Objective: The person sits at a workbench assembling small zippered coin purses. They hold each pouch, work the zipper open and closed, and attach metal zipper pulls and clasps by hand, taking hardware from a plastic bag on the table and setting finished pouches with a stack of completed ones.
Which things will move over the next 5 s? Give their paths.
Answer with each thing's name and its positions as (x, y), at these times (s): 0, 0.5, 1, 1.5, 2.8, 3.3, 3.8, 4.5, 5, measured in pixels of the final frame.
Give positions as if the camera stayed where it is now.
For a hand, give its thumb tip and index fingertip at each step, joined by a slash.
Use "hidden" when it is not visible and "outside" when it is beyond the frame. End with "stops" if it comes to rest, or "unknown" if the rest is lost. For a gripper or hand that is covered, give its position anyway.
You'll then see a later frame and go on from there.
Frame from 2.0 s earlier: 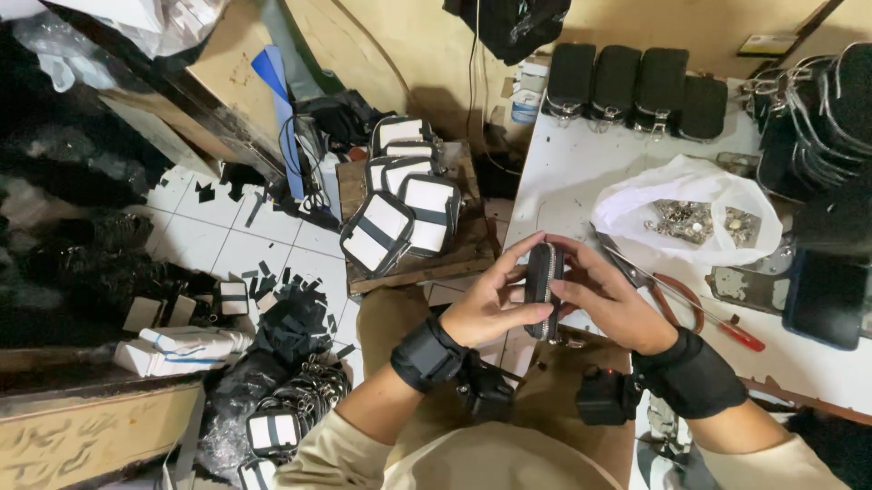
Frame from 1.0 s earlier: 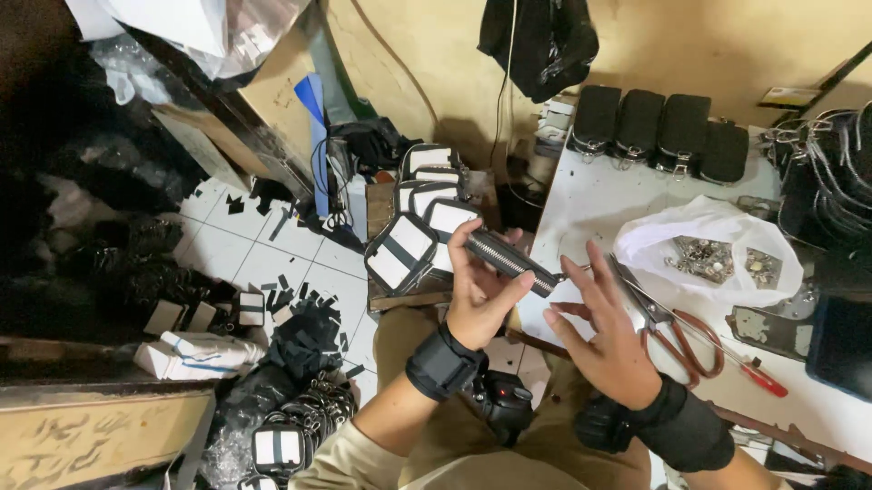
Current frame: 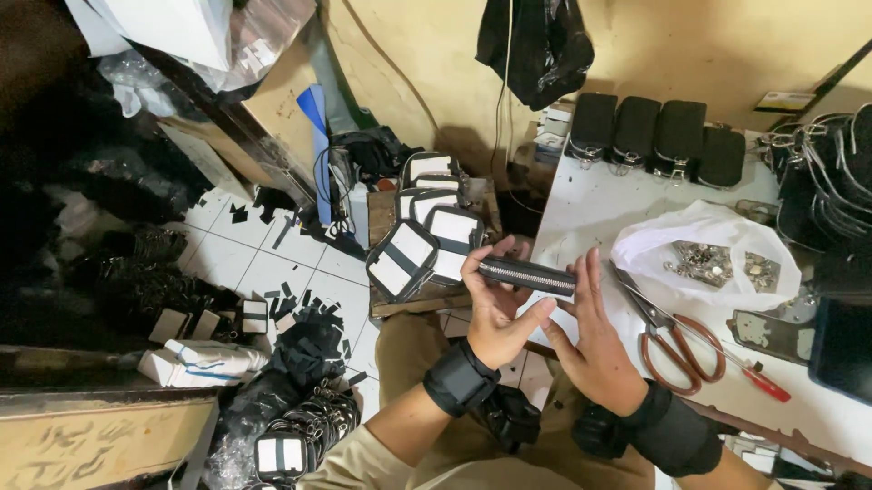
black zippered coin purse: (527, 276) (542, 303) (547, 308) (546, 305) (550, 305) (569, 288) (561, 273) (543, 312) (557, 296)
left hand: (545, 302)/(497, 254) (543, 318)/(529, 229) (551, 327)/(540, 243) (549, 334)/(539, 244) (550, 284)/(545, 252) (557, 328)/(553, 279) (535, 316)/(533, 307) (543, 298)/(544, 289) (539, 308)/(544, 303)
right hand: (544, 322)/(583, 257) (551, 331)/(552, 281) (552, 330)/(563, 267) (551, 339)/(563, 270) (558, 337)/(564, 267) (579, 314)/(587, 255) (601, 297)/(591, 257) (565, 318)/(566, 294) (585, 289)/(567, 282)

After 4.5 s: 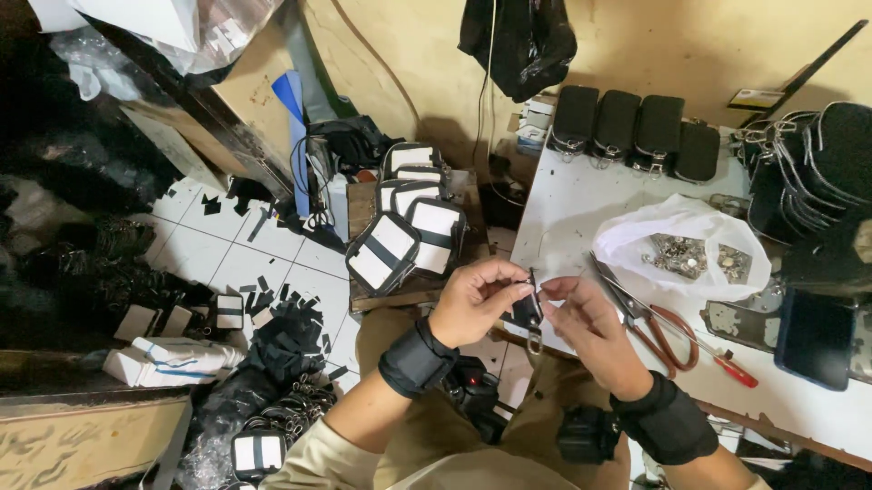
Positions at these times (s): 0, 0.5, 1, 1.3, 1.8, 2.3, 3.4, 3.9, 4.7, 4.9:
black zippered coin purse: (526, 304) (540, 287) (544, 283) (546, 288) (549, 297) (540, 286) (528, 301) (524, 300) (534, 302) (540, 313)
left hand: (527, 290)/(527, 281) (523, 300)/(527, 295) (522, 283)/(526, 265) (516, 272)/(512, 256) (528, 280)/(513, 265) (549, 328)/(545, 272) (543, 310)/(546, 287) (540, 301)/(542, 289) (544, 356)/(549, 281) (539, 361)/(544, 291)
right hand: (548, 310)/(549, 286) (567, 281)/(550, 274) (550, 318)/(574, 285) (555, 325)/(570, 306) (548, 320)/(578, 311) (542, 323)/(571, 291) (535, 332)/(543, 291) (537, 331)/(544, 289) (562, 314)/(563, 274) (569, 302)/(570, 264)

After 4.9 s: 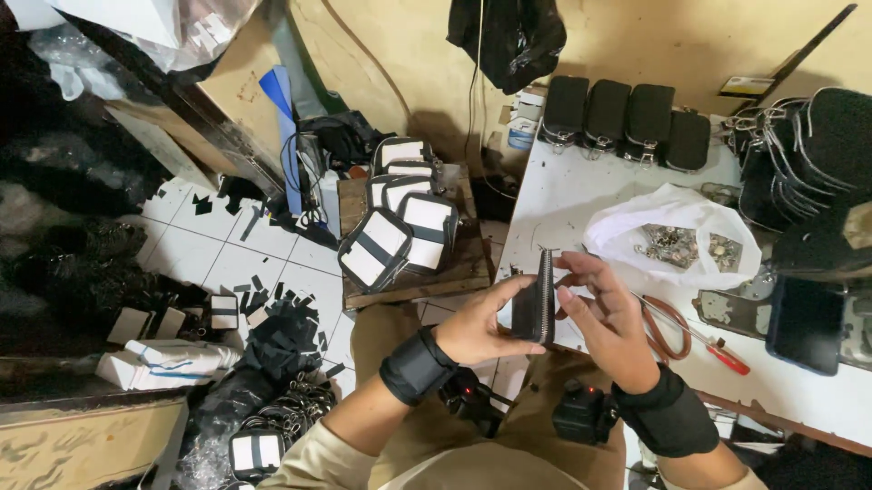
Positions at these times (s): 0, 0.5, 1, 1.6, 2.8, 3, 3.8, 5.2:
black zippered coin purse: (535, 304) (543, 314) (532, 292) (507, 268) (531, 301) (536, 302) (522, 324) (535, 272)
left hand: (535, 352)/(539, 282) (541, 363)/(549, 294) (548, 346)/(551, 285) (494, 232)/(507, 263) (529, 309)/(538, 277) (530, 300)/(536, 273) (528, 289)/(537, 281) (541, 288)/(545, 290)
right hand: (564, 292)/(565, 255) (569, 283)/(572, 253) (564, 285)/(569, 253) (537, 322)/(545, 294) (549, 294)/(538, 288) (550, 302)/(537, 284) (546, 294)/(543, 290) (559, 289)/(549, 248)

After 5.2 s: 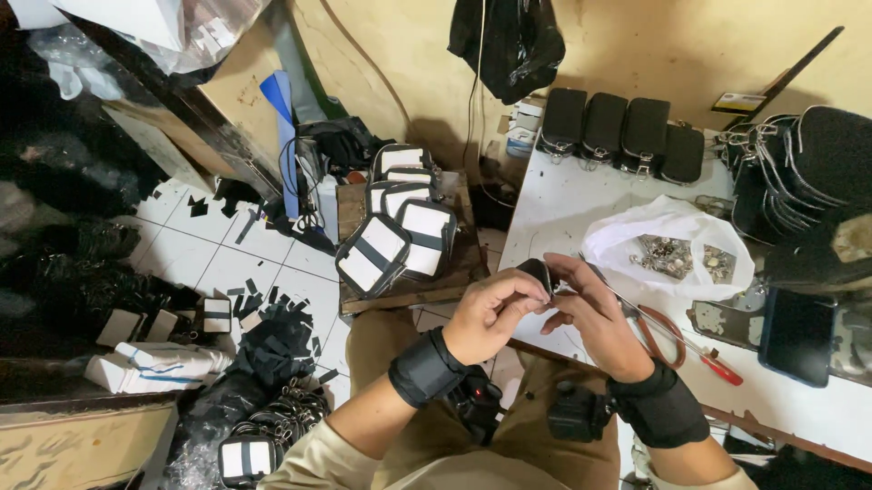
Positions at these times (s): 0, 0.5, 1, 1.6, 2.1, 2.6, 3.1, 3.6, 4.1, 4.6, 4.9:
black zippered coin purse: (534, 280) (521, 287) (535, 277) (523, 287) (527, 285) (525, 282) (534, 288) (542, 282) (552, 283) (535, 296) (541, 304)
left hand: (540, 296)/(544, 298) (546, 322)/(558, 324) (539, 321)/(543, 319) (551, 325)/(529, 243) (547, 326)/(530, 246) (534, 324)/(513, 224) (545, 326)/(536, 248) (557, 327)/(496, 223) (529, 317)/(537, 262) (543, 299)/(545, 276) (538, 294)/(541, 293)
right hand: (558, 297)/(548, 256) (560, 321)/(553, 269) (559, 310)/(564, 262) (550, 317)/(542, 283) (556, 317)/(553, 287) (541, 341)/(537, 276) (559, 310)/(555, 281) (565, 300)/(564, 266) (575, 291)/(581, 261) (558, 295)/(552, 286) (558, 292)/(555, 290)

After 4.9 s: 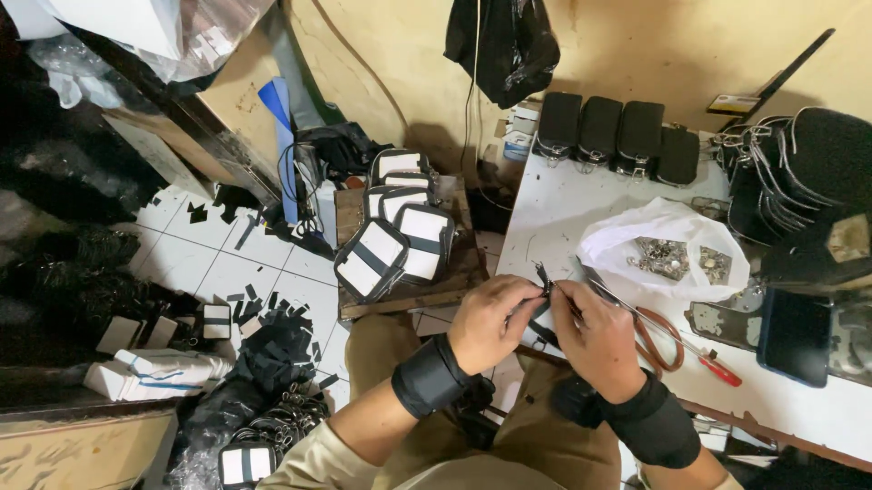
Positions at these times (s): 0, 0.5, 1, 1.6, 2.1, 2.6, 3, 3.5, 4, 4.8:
black zippered coin purse: (540, 308) (544, 316) (538, 317) (506, 311) (503, 305) (501, 314) (499, 321) stops
left hand: (537, 297)/(540, 296) (537, 307)/(539, 303) (546, 313)/(538, 296) (513, 284)/(516, 277) (511, 278)/(513, 272) (517, 280)/(522, 268) (525, 287)/(526, 276) (529, 292)/(526, 277) (526, 290)/(527, 278) (518, 282)/(521, 283)
right hand: (557, 295)/(553, 293) (562, 295)/(562, 296) (554, 301)/(555, 302) (586, 288)/(584, 282) (566, 291)/(564, 287) (569, 292)/(569, 277) (539, 283)/(535, 269) (535, 280)/(531, 269) (533, 281)/(525, 273) (538, 289)/(529, 279)

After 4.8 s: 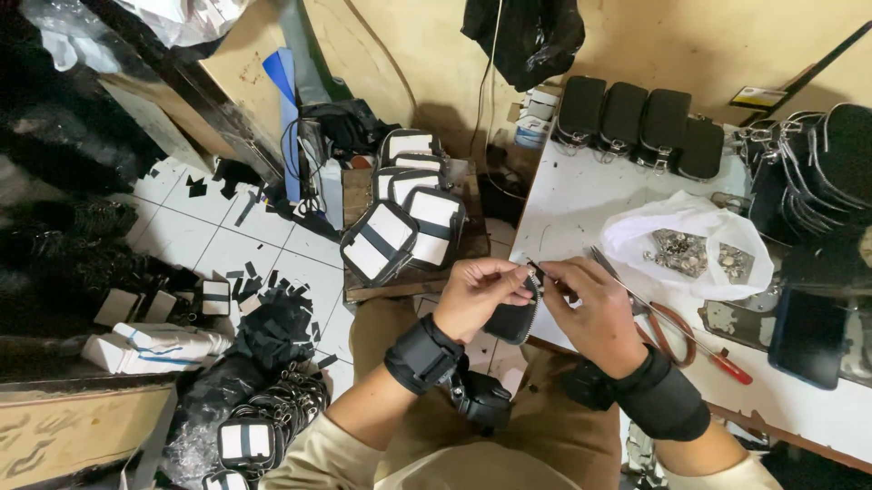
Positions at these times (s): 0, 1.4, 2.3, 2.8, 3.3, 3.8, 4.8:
right hand: (549, 279)/(541, 268) (554, 283)/(547, 284) (541, 291)/(543, 283) (542, 294)/(539, 287) (539, 295)/(539, 286) (539, 295)/(540, 284) (543, 297)/(548, 301)

